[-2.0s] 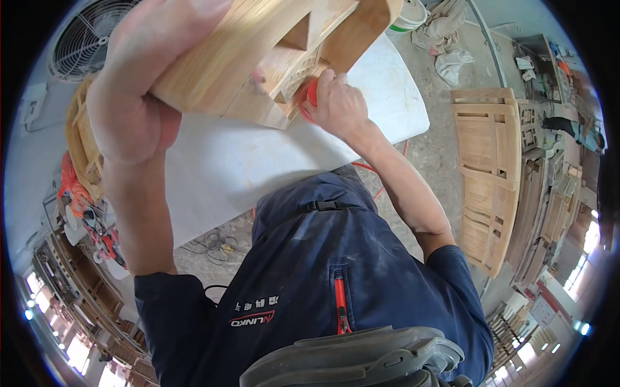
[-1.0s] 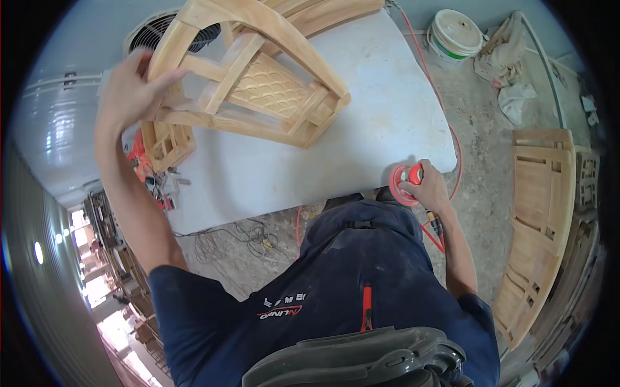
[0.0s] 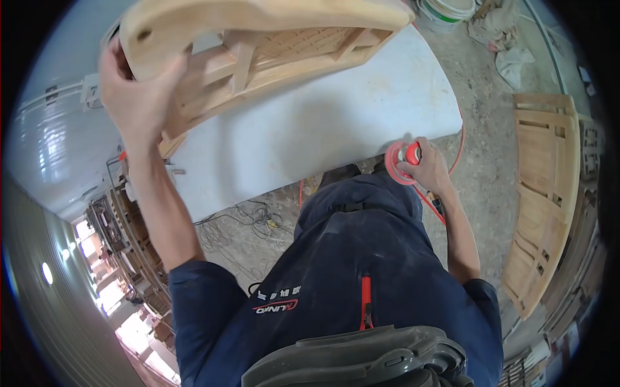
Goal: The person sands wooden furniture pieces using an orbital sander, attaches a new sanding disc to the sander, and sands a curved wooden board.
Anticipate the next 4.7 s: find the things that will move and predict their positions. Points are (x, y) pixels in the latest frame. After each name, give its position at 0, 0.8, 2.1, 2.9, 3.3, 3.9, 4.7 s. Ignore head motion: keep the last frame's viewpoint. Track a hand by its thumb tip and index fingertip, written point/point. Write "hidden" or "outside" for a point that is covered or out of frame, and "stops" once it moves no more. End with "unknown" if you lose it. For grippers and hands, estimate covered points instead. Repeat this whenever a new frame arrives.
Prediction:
wooden furniture frame with curved top rail: (266, 48) (272, 97) (248, 105) (266, 94) (268, 93) (274, 89) (258, 100)
red orbital sander with air hose: (406, 159) (326, 157) (286, 66) (262, 68) (280, 68) (321, 64) (253, 85)
left hand: (184, 49)/(139, 35) (221, 146)/(203, 135) (218, 107)/(221, 116) (224, 103)/(226, 111) (226, 95)/(232, 106) (232, 87)/(238, 102) (241, 90)/(236, 105)
right hand: (402, 166)/(415, 145) (322, 167)/(335, 141) (277, 56)/(300, 43) (249, 56)/(266, 41) (274, 65)/(296, 49) (310, 69)/(339, 52) (254, 93)/(271, 68)

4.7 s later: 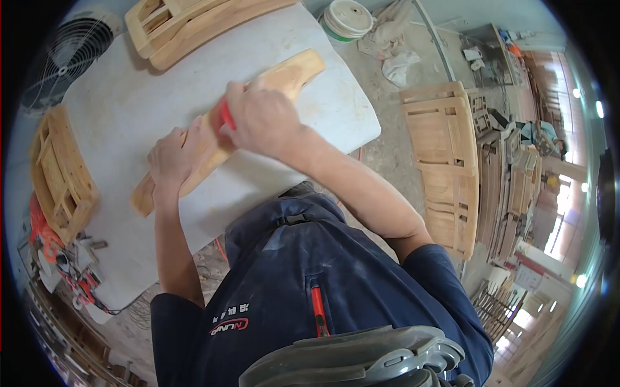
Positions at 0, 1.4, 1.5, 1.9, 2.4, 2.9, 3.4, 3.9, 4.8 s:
wooden furniture frame with curved top rail: (215, 135) (243, 114) (241, 115) (243, 113) (266, 100) (265, 97) (242, 113) (232, 122) (218, 132)
red orbital sander with air hose: (228, 116) (280, 67) (283, 51) (304, 51) (336, 65) (318, 39) (319, 46) (162, 170) (184, 185)
left hand: (198, 124)/(184, 145) (235, 88)/(223, 110) (232, 87)/(224, 108) (244, 92)/(223, 106) (287, 69)/(256, 94) (269, 59)/(252, 90) (217, 107)/(214, 108) (132, 181)/(141, 188) (144, 171)/(150, 183)
right hand: (228, 125)/(250, 97) (275, 69)/(288, 44) (271, 52)/(287, 31) (292, 53)/(314, 34) (334, 57)/(330, 62) (313, 37)/(322, 28) (309, 44)/(324, 31) (163, 175)/(168, 143) (182, 198)/(197, 176)

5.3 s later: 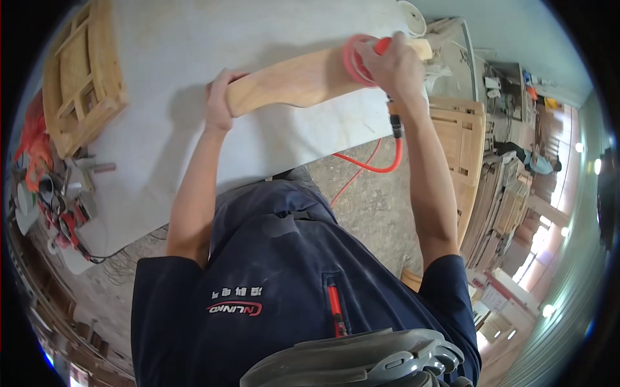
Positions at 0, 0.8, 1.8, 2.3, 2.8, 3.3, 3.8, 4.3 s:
wooden furniture frame with curved top rail: (320, 75) (316, 78) (315, 78) (322, 76) (345, 64) (336, 71) (322, 77) (340, 71)
red orbital sander with air hose: (370, 57) (362, 61) (302, 60) (384, 69) (298, 70) (409, 51) (319, 70) (414, 54)
left hand: (228, 73)/(246, 75) (215, 67)/(245, 74) (209, 73)/(240, 75) (211, 69)/(240, 72) (229, 71)/(244, 71) (282, 83)/(263, 80) (243, 61)/(251, 74) (279, 72)/(260, 74)
right hand: (358, 45)/(389, 48) (345, 51)/(385, 54) (286, 66)/(322, 47) (368, 61)/(402, 67) (297, 63)/(324, 58) (400, 46)/(420, 51) (307, 79)/(341, 58) (408, 48)/(432, 47)

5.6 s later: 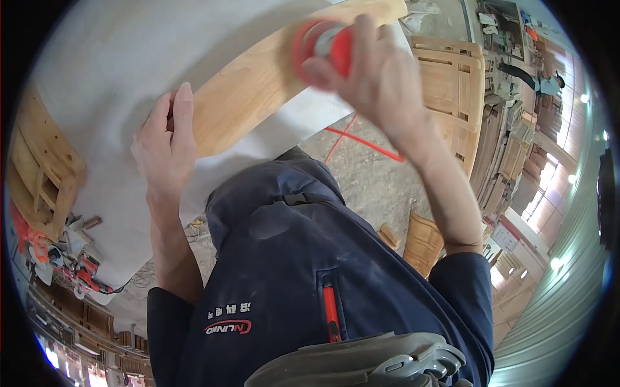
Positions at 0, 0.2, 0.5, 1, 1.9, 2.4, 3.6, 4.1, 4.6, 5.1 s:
wooden furniture frame with curved top rail: (271, 73) (273, 68) (285, 60) (285, 60) (285, 60) (285, 63) (267, 72) (230, 102) (238, 89) (258, 83)
red orbital sander with air hose: (329, 50) (365, 35) (239, 101) (331, 25) (276, 42) (377, 29) (368, 10) (185, 158) (189, 168) (352, 34)
left hand: (185, 90)/(183, 100) (187, 94)/(177, 87) (275, 155)/(243, 97) (376, 57)/(359, 8) (301, 72)/(276, 27) (248, 78)/(214, 53) (178, 125)/(166, 123) (131, 128)/(168, 122) (122, 124)/(167, 114) (207, 123)/(184, 104)
right hand: (307, 66)/(359, 35) (344, 44)/(391, 26) (253, 116)/(263, 87) (348, 38)/(366, 13) (289, 67)/(303, 26) (364, 32)/(401, 22) (361, 2)/outside (186, 175)/(184, 125) (187, 185)/(203, 142) (332, 45)/(373, 16)

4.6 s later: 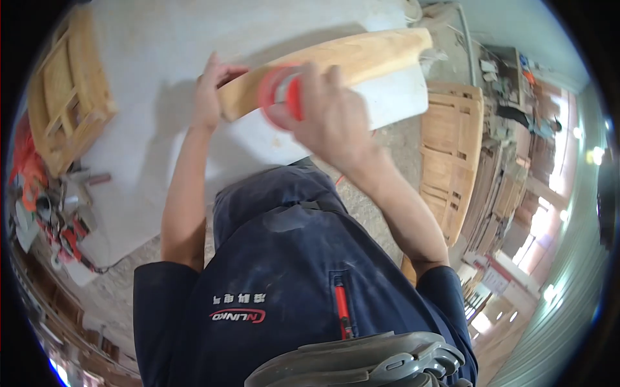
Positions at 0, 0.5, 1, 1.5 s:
wooden furniture frame with curved top rail: (325, 63) (330, 67) (347, 61) (343, 62)
red orbital sander with air hose: (286, 95) (404, 49) (404, 57) (383, 45)
left hand: (212, 55)/(246, 70) (294, 79)/(268, 65) (328, 50)/(288, 67) (318, 47)/(286, 58)
right hand: (274, 112)/(309, 77) (392, 52)/(417, 40) (395, 62)/(418, 50) (372, 55)/(400, 37)

